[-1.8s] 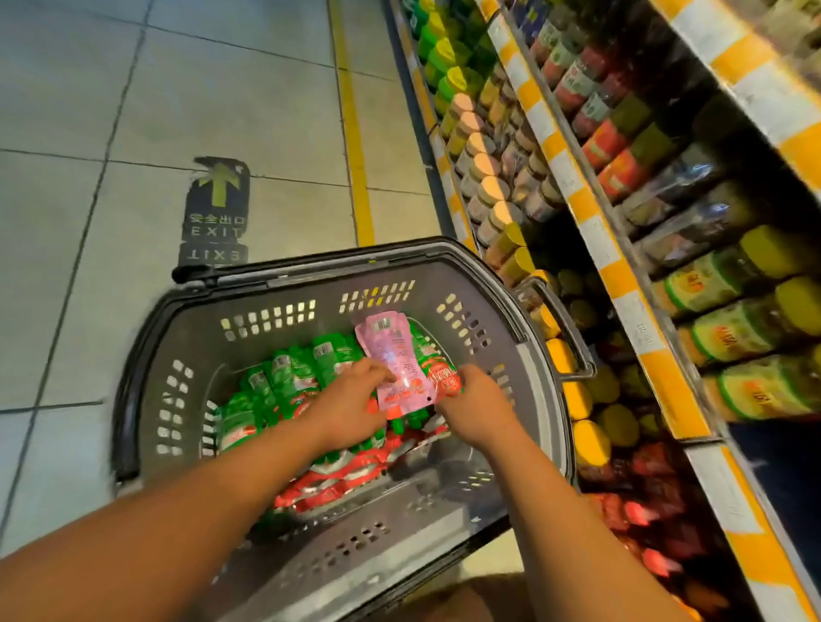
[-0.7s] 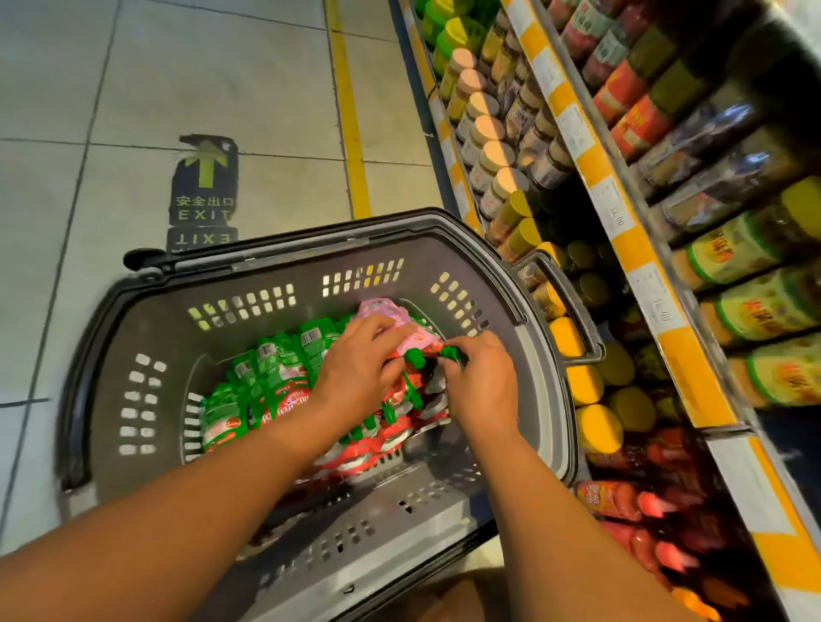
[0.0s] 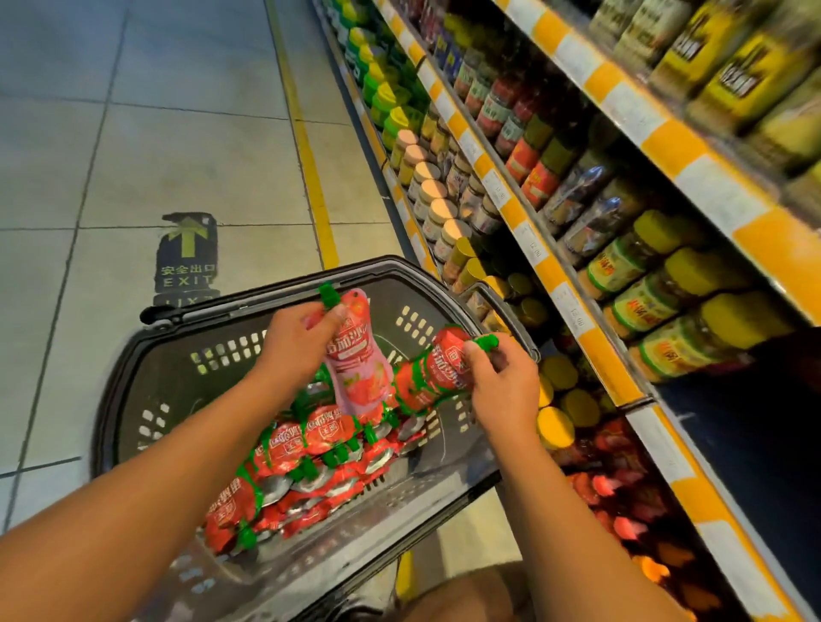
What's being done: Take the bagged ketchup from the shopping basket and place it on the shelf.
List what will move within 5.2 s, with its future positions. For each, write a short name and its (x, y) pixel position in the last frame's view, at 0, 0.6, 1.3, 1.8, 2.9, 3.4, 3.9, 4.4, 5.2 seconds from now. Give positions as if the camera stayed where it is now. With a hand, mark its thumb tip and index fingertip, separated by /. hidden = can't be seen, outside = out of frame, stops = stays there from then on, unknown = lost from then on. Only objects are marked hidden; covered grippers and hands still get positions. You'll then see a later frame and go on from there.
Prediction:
pink ketchup pouch: (357, 359) (482, 390) outside outside outside outside stops
red and green ketchup pouch: (436, 371) (715, 462) outside outside outside outside outside outside outside
left hand: (344, 305)/(344, 326) (452, 316)/(457, 330) outside outside outside outside outside outside/(818, 602) outside
right hand: (470, 344)/(471, 358) outside/(813, 478) outside unknown

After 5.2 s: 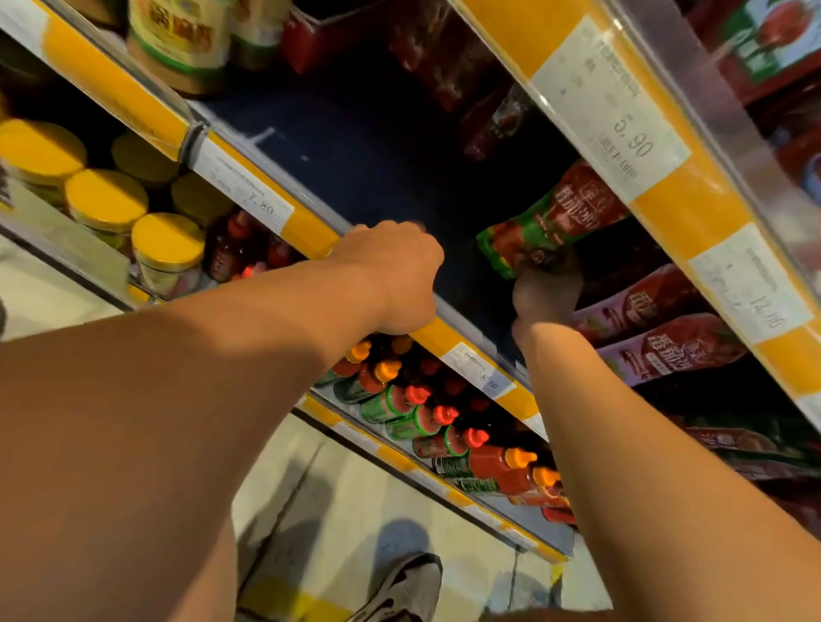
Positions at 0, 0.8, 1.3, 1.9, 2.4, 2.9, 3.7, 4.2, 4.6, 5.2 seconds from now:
red and green ketchup pouch: (554, 221) (572, 202) (574, 213) (576, 235) (576, 235) hidden hidden hidden hidden hidden
left hand: (424, 289)/(433, 265) (437, 275)/(435, 255) (430, 285)/(433, 273) (435, 255)/(416, 221) (39, 259)/(92, 176) unknown
right hand: (516, 253)/(549, 238) (542, 230)/(570, 228) unknown

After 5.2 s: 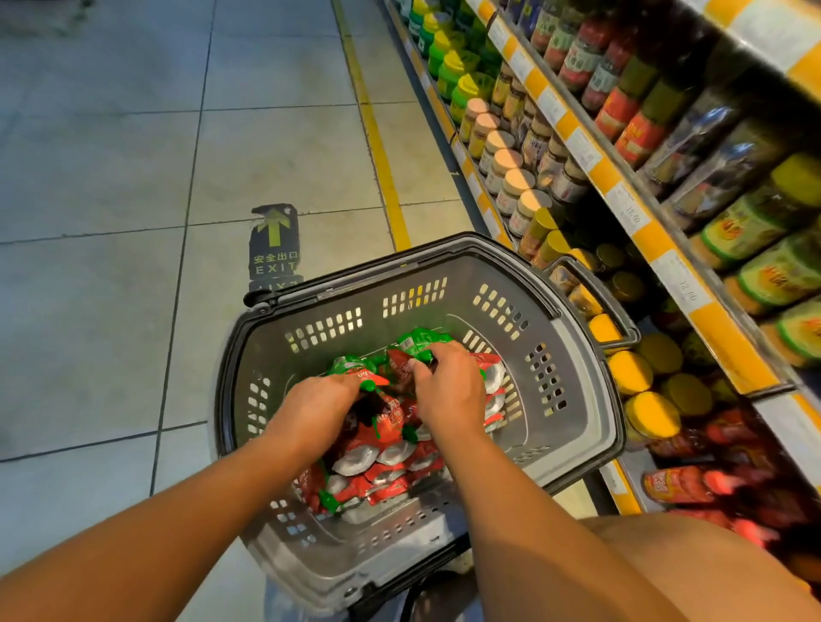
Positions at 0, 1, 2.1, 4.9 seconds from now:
red and green ketchup pouch: (410, 358) (503, 412) hidden hidden
red and green ketchup pouch: (358, 376) (380, 401) outside hidden
left hand: (337, 404)/(351, 395) (373, 360)/(396, 346) outside unknown
right hand: (416, 356)/(427, 360) (502, 348)/(514, 349) unknown

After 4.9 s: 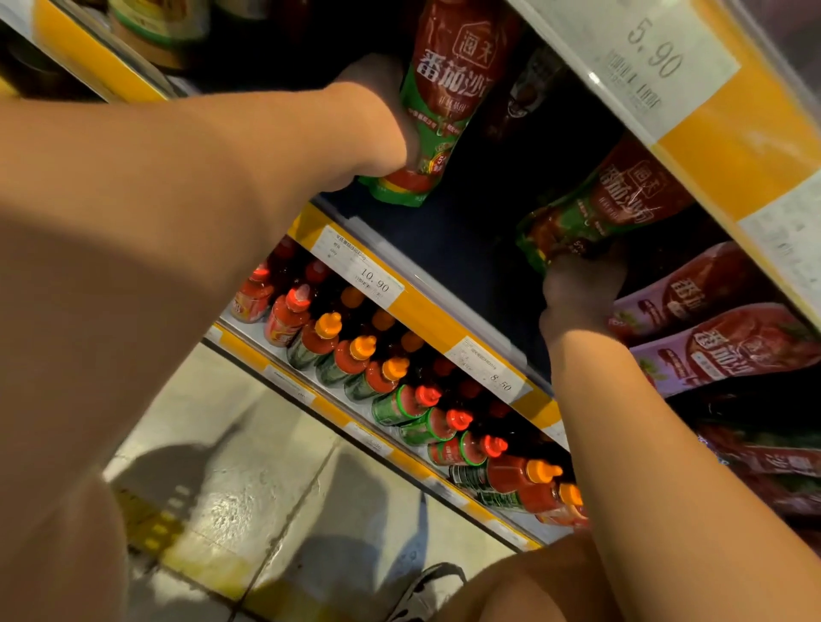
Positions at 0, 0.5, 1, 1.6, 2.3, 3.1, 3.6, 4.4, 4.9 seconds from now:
red and green ketchup pouch: hidden hidden (479, 124) (591, 227) (616, 253) (789, 295) stops

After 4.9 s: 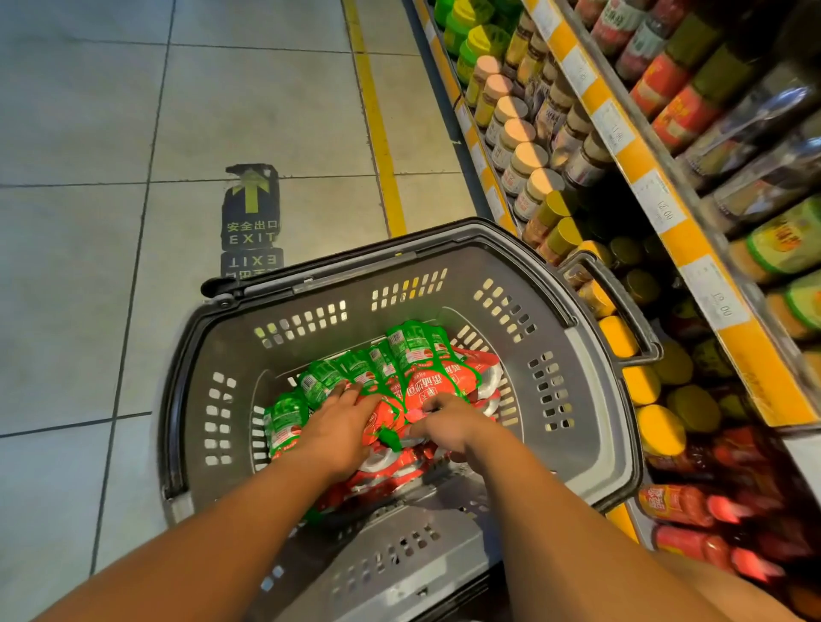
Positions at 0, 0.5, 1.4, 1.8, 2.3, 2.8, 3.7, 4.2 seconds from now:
red and green ketchup pouch: (422, 372) (425, 358) (573, 378) outside outside outside outside outside
red and green ketchup pouch: (367, 399) (373, 393) (415, 339) (734, 442) outside outside outside outside
left hand: (375, 448)/(378, 386) (365, 431)/(376, 393) (391, 315)/(392, 330) (712, 378)/(694, 411) outside outside outside outside
right hand: (407, 437)/(422, 412) (457, 390)/(437, 368) (641, 361)/(665, 408) outside unknown

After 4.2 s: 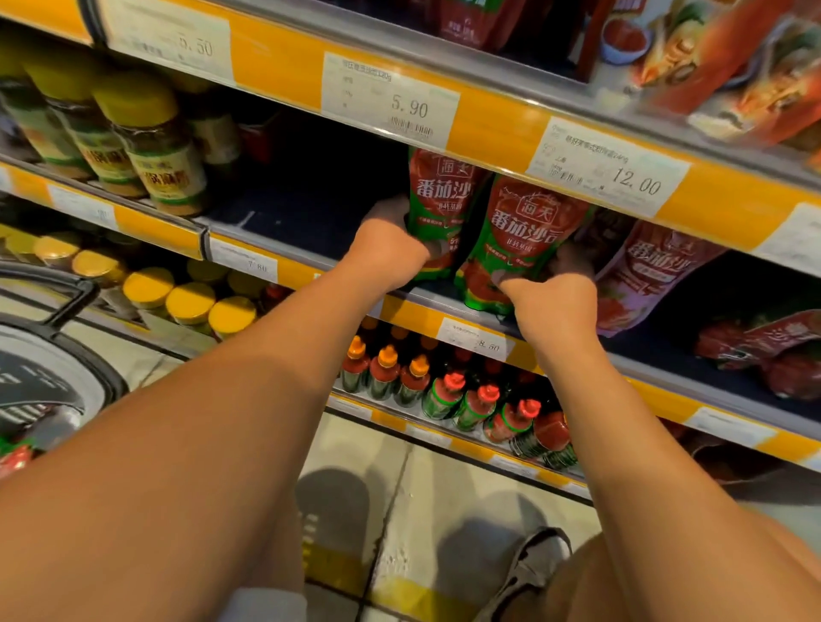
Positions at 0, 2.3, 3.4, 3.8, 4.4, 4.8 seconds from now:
red and green ketchup pouch: (516, 244) (530, 227) (523, 243) (523, 243) hidden hidden
red and green ketchup pouch: (440, 212) (449, 170) (455, 180) (455, 180) hidden hidden
left hand: (449, 248)/(432, 216) (462, 173)/(446, 153) (115, 368)/(120, 277) outside outside outside
right hand: (493, 269)/(524, 251) (525, 275)/(540, 258) (272, 343)/(285, 272) outside outside outside

